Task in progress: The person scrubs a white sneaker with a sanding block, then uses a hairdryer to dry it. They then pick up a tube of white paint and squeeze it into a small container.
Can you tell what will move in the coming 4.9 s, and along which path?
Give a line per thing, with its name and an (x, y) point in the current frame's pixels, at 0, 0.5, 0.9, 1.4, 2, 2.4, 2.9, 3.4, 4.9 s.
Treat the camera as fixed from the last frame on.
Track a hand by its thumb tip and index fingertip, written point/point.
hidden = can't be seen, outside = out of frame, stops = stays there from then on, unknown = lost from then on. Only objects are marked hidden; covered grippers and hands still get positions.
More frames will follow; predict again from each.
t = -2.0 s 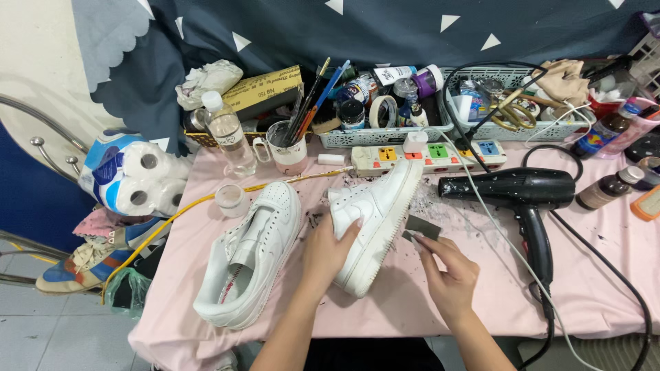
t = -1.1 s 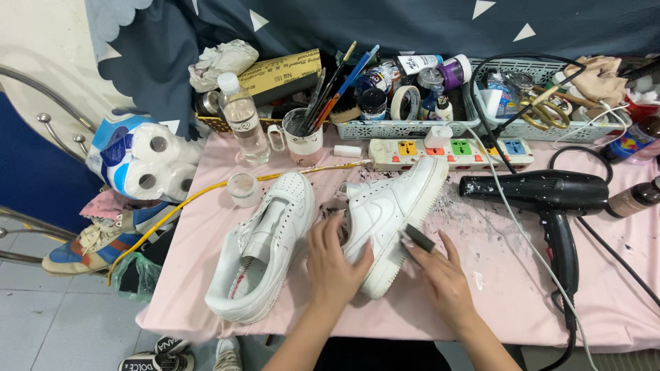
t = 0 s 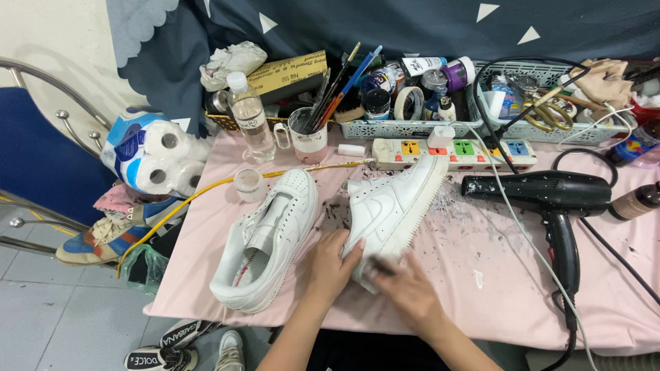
dark gray sanding pad: (379, 268) (404, 240) (401, 252) (395, 286) (395, 291) (402, 264) (396, 253) (397, 249) (405, 255)
right hand: (393, 280)/(382, 273) (395, 270)/(386, 257) (406, 271)/(395, 260) (410, 291)/(393, 286) (408, 291)/(391, 284) (412, 275)/(402, 264) (409, 275)/(394, 259) (409, 281)/(397, 258) (420, 266)/(407, 258)

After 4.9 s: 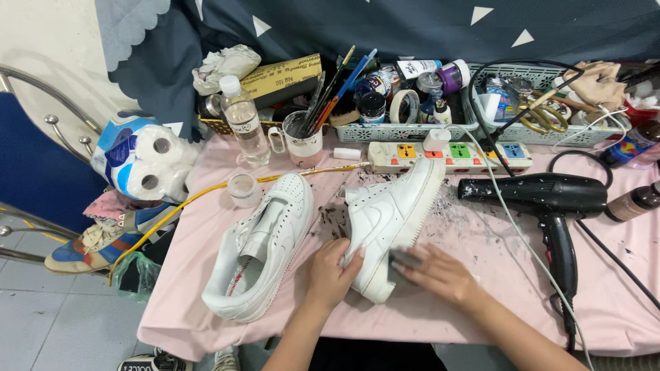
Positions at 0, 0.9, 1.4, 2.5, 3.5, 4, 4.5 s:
white sneaker: (392, 223) (394, 226) (390, 224) (349, 212) (343, 210) stops
dark gray sanding pad: (402, 261) (401, 254) (394, 263) (407, 217) (392, 220) (387, 214) (395, 202)
left hand: (362, 251)/(350, 256) (365, 252)/(351, 257) (362, 252)/(350, 257) (396, 251)/(383, 237) (369, 244)/(355, 232) (367, 241)/(353, 228) (365, 240)/(351, 224)
right hand: (417, 272)/(404, 264) (413, 267)/(398, 254) (410, 269)/(394, 259) (412, 251)/(399, 228) (398, 250)/(383, 228) (394, 244)/(381, 224) (409, 236)/(397, 215)

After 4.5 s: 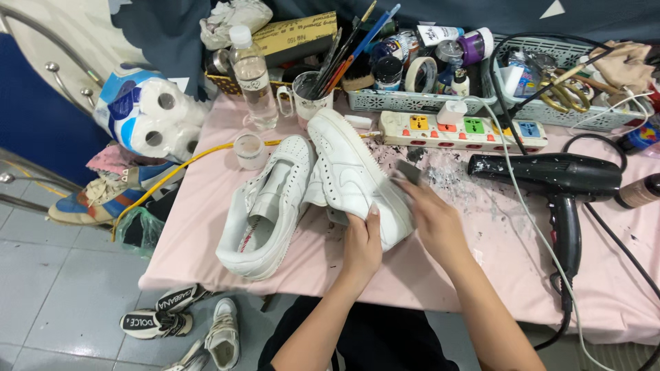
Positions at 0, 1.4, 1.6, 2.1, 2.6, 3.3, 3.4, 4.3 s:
white sneaker: (354, 177) (361, 182) (357, 181) (363, 179) (367, 184) (392, 227) (388, 225) (385, 224)
dark gray sanding pad: (407, 172) (424, 204) (411, 190) (421, 207) (468, 243) (470, 212) (450, 212) (402, 233)
left hand: (374, 209)/(359, 192) (376, 212)/(359, 197) (377, 213)/(359, 196) (377, 210)/(359, 193) (382, 209)/(361, 187) (368, 237)/(369, 203) (366, 231)/(361, 204) (365, 232)/(358, 206)
right hand: (418, 208)/(408, 186) (427, 240)/(417, 216) (416, 222)/(404, 196) (418, 236)/(409, 213) (479, 262)/(464, 246) (465, 244)/(464, 228) (451, 239)/(447, 222) (423, 245)/(412, 232)

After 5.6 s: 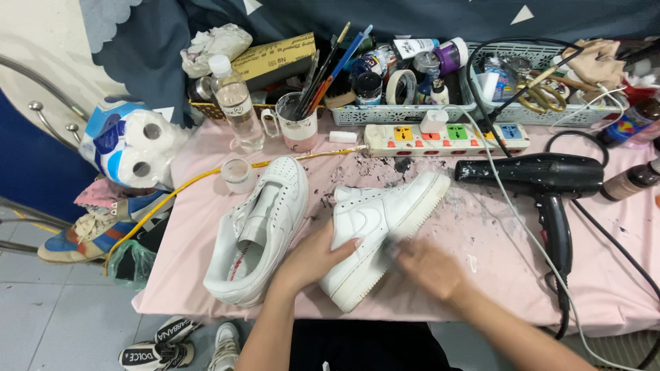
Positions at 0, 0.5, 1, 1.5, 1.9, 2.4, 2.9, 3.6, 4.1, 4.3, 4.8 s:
dark gray sanding pad: (389, 250) (400, 241) (408, 228) (400, 235) (420, 199) (432, 189) (423, 208) (434, 211) (481, 175) (430, 190) (446, 175)
right hand: (403, 258)/(392, 243) (425, 242)/(406, 228) (436, 217)/(421, 211) (430, 221)/(406, 213) (433, 222)/(415, 208) (444, 206)/(427, 194) (452, 200)/(435, 191) (458, 222)/(447, 207) (485, 193)/(480, 181) (452, 205)/(440, 191) (449, 204)/(435, 192)

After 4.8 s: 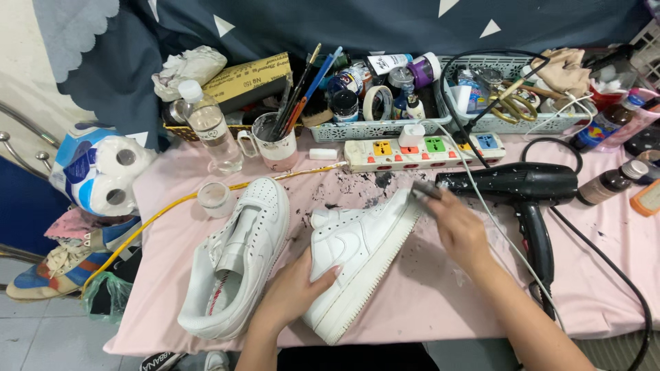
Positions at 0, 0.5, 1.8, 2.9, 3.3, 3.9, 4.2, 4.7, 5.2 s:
white sneaker: (357, 259) (358, 257) (357, 258) (347, 238) (345, 234) (333, 232) (345, 236) (351, 238) (353, 244)
dark gray sanding pad: (425, 193) (374, 281) (377, 276) (365, 289) (359, 266) (371, 291) (390, 247) (414, 257) (429, 243)
left hand: (337, 271)/(325, 244) (338, 271)/(325, 241) (338, 271)/(325, 241) (333, 256)/(322, 242) (333, 250)/(321, 241) (331, 260)/(318, 239) (385, 259)/(391, 250) (375, 259)/(378, 247) (372, 261)/(373, 248)
right hand: (430, 221)/(415, 210) (398, 276)/(380, 267) (401, 271)/(384, 260) (381, 300)/(364, 288) (379, 299)/(362, 273) (391, 309)/(373, 290) (402, 268)/(389, 247) (424, 281)/(410, 263) (444, 261)/(434, 245)

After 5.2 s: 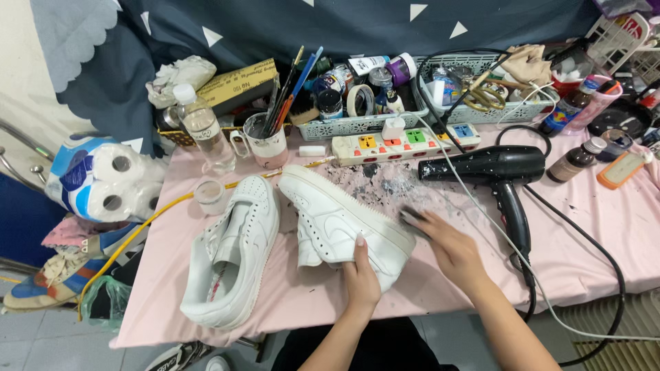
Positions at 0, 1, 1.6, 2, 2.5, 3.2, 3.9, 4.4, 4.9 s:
white sneaker: (341, 227) (336, 225) (333, 221) (333, 223) (339, 224) (363, 203) (354, 241) (352, 222) (348, 220)
dark gray sanding pad: (411, 218) (429, 253) (379, 225) (369, 208) (425, 249) (500, 226) (463, 213) (443, 199) (412, 215)
left hand: (359, 241)/(361, 230) (352, 237)/(354, 227) (354, 238)/(356, 231) (354, 240)/(354, 230) (356, 238)/(355, 228) (337, 269)/(331, 258) (344, 229)/(331, 210) (332, 192)/(316, 184) (332, 190)/(315, 183)
right hand: (427, 235)/(416, 220) (440, 266)/(429, 253) (399, 254)/(381, 234) (398, 229)/(380, 213) (441, 273)/(431, 255) (506, 237)/(493, 230) (469, 226)/(462, 213) (447, 231)/(443, 210) (424, 226)/(413, 214)

